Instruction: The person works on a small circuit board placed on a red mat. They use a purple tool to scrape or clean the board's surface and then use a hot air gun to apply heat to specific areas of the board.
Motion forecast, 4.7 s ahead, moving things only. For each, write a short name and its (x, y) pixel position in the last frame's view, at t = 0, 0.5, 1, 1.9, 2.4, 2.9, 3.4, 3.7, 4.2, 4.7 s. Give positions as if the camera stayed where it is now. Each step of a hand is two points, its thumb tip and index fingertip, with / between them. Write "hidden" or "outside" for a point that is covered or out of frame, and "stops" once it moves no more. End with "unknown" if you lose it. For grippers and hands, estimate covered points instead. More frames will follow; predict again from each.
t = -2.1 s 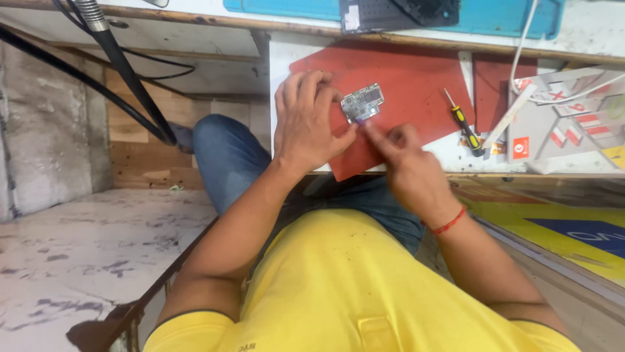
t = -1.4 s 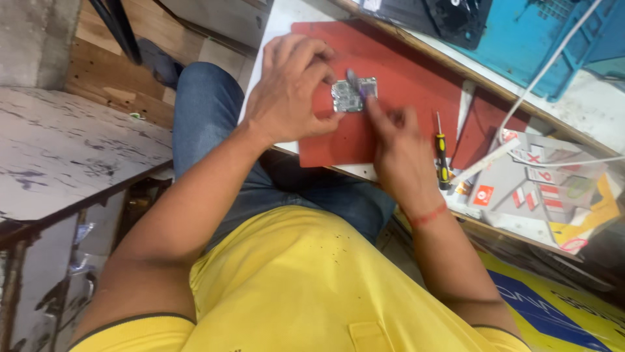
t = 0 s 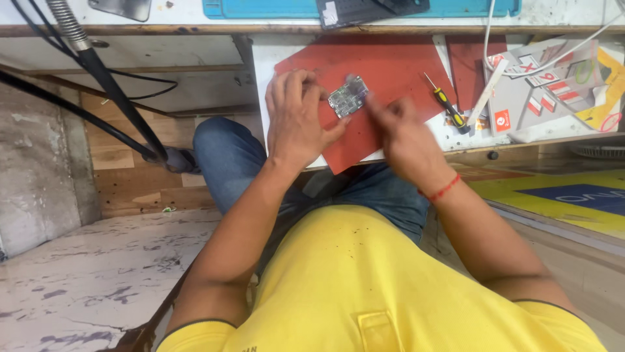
purple toothbrush: (378, 110) (360, 114) (366, 122) (372, 125) (362, 129) (365, 129) (381, 113) (380, 111) (366, 132) (372, 123)
small circuit board: (348, 98) (351, 92) (350, 91) (349, 95) (349, 99) (346, 112) (351, 104) (354, 103) (354, 102) (363, 97)
right hand: (390, 137)/(368, 103) (382, 143)/(361, 109) (387, 144)/(362, 116) (389, 143)/(367, 111) (379, 141)/(361, 112) (388, 141)/(367, 111) (397, 141)/(371, 108) (394, 143)/(371, 114) (389, 147)/(371, 121) (398, 139)/(372, 113)

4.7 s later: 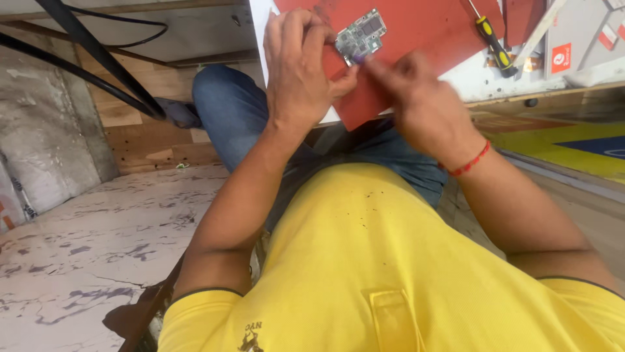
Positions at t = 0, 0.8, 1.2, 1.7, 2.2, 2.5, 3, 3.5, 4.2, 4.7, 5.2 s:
purple toothbrush: (373, 70) (392, 33) (379, 70) (387, 44) (383, 54) (369, 67) (378, 82) (388, 41) (388, 42) (381, 56) (363, 76)
small circuit board: (360, 36) (347, 26) (353, 37) (352, 41) (351, 31) (354, 30) (353, 42) (348, 37) (348, 40) (348, 34) (351, 35)
left hand: (346, 68)/(327, 40) (343, 62)/(327, 33) (345, 57)/(326, 27) (345, 66)/(328, 32) (345, 67)/(328, 36) (345, 68)/(328, 36) (344, 71)/(316, 1) (342, 70)/(324, 39) stops
right hand: (403, 90)/(373, 58) (412, 77)/(388, 28) (401, 75)/(365, 34) (404, 73)/(385, 33) (410, 97)/(379, 55) (397, 100)/(365, 61) (388, 91)/(359, 55) (410, 79)/(385, 39) (403, 71)/(381, 35) (399, 91)/(378, 49) (391, 103)/(362, 66)

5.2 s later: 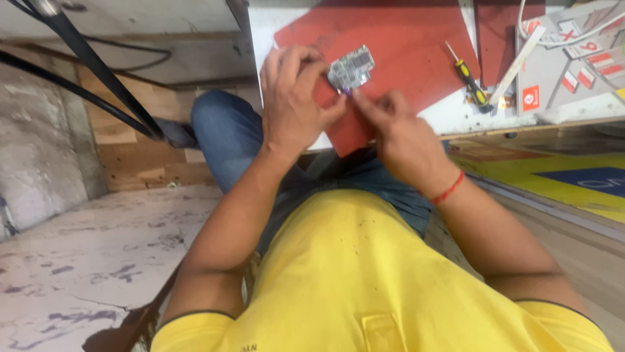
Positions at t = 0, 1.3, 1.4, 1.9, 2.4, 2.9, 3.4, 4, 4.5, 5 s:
purple toothbrush: (361, 104) (389, 82) (391, 82) (391, 82) (391, 82) (368, 101) (383, 75) (372, 94) (379, 95) (375, 70)
left hand: (340, 98)/(326, 72) (347, 100)/(332, 73) (347, 99)/(332, 72) (347, 101)/(332, 71) (347, 101)/(334, 68) (348, 97)/(334, 66) (347, 93)/(331, 66) (352, 91)/(331, 58) (344, 96)/(326, 67) (343, 94)/(324, 66)
right hand: (387, 129)/(361, 95) (387, 104)/(390, 74) (387, 104)/(389, 74) (387, 104)/(391, 73) (387, 100)/(391, 69) (389, 125)/(365, 84) (401, 103)/(378, 70) (386, 109)/(366, 76) (398, 118)/(370, 82) (392, 109)/(366, 67)

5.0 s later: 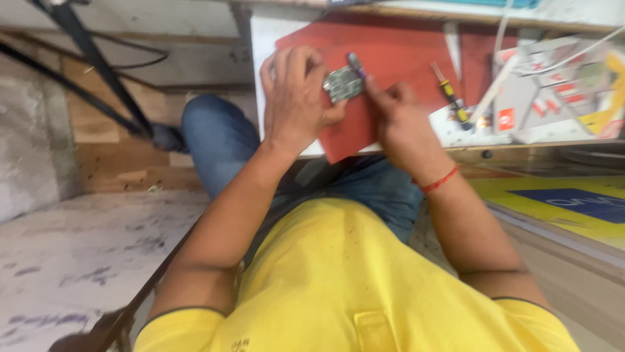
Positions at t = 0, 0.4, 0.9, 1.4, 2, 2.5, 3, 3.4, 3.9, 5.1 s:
purple toothbrush: (373, 88) (375, 109) (382, 88) (387, 86) (379, 94) (387, 77) (382, 87) (378, 90) (374, 94) (362, 106)
small circuit board: (344, 83) (346, 94) (352, 81) (358, 77) (357, 79) (356, 77) (357, 85) (356, 85) (354, 81) (348, 83)
left hand: (341, 108)/(325, 81) (339, 107)/(326, 77) (345, 108)/(331, 76) (348, 107)/(334, 76) (346, 105)/(330, 75) (346, 106)/(331, 74) (347, 101)/(336, 73) (350, 103)/(331, 78) (347, 101)/(332, 74) (344, 101)/(325, 77)
right hand: (387, 125)/(365, 85) (388, 124)/(368, 88) (387, 116)/(376, 86) (393, 115)/(381, 82) (397, 124)/(377, 91) (397, 110)/(382, 75) (400, 117)/(381, 89) (404, 110)/(382, 79) (397, 122)/(373, 97) (380, 125)/(360, 100)

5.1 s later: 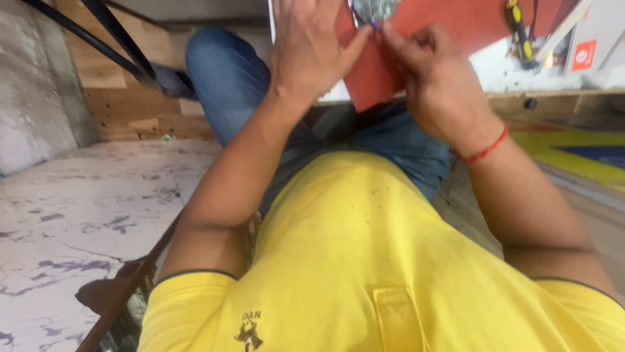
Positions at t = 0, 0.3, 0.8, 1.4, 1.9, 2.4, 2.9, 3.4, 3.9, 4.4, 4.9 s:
purple toothbrush: (390, 38) (397, 34) (415, 21) (391, 57) (395, 54) (409, 45) (412, 32) (409, 51) (431, 23) (473, 11) (486, 22)
black hot air gun: hidden hidden hidden outside hidden hidden hidden hidden hidden outside (407, 38)
small circuit board: (374, 9) outside (388, 8) (389, 10) (392, 12) (388, 14) (381, 22) (383, 19) (397, 16) stops
left hand: (368, 35)/(346, 1) (365, 34)/outside (369, 49)/(351, 7) (373, 50)/(355, 5) (372, 46)/(355, 8) (373, 50)/(360, 7) (370, 54)/(356, 8) (371, 48)/(355, 5) (359, 27)/outside outside (385, 98)/(364, 74)
right hand: (410, 63)/(388, 30) (423, 64)/(398, 25) (435, 59)/(415, 19) (417, 83)/(392, 44) (421, 74)/(391, 31) (425, 69)/(406, 28) (428, 63)/(411, 13) (425, 70)/(407, 28) (449, 53)/(434, 11) (475, 40)/(497, 7) (423, 38)/(437, 21)

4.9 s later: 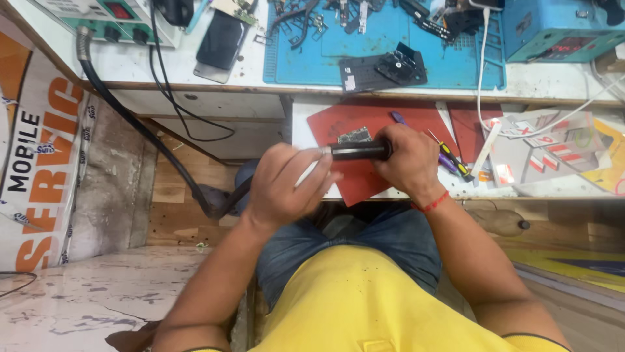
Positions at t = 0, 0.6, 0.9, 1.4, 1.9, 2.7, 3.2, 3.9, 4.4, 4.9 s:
black hot air gun: (350, 151) (308, 178) (295, 158) (300, 156) (302, 173) (303, 160) (304, 161) (292, 160) (279, 166) (278, 174)
small circuit board: (354, 137) (354, 137) (354, 137) (354, 149) (349, 153) (345, 143) (345, 141) (339, 136) (322, 137) (320, 145)
left hand: (339, 181)/(324, 167) (304, 163)/(317, 154) (303, 144)/(311, 136) (310, 148)/(319, 142) (303, 151)/(311, 148) (308, 155)/(310, 145) (313, 157)/(314, 148) (303, 155)/(304, 148) (283, 161)/(284, 153) (292, 162)/(290, 155)
right hand: (375, 152)/(381, 143) (403, 135)/(355, 130) (381, 139)/(380, 122) (373, 150)/(370, 130) (372, 150)/(363, 130) (367, 149)/(360, 131) (367, 147)/(361, 129) (364, 141)/(350, 123) (351, 137)/(337, 120) (348, 139)/(339, 123)

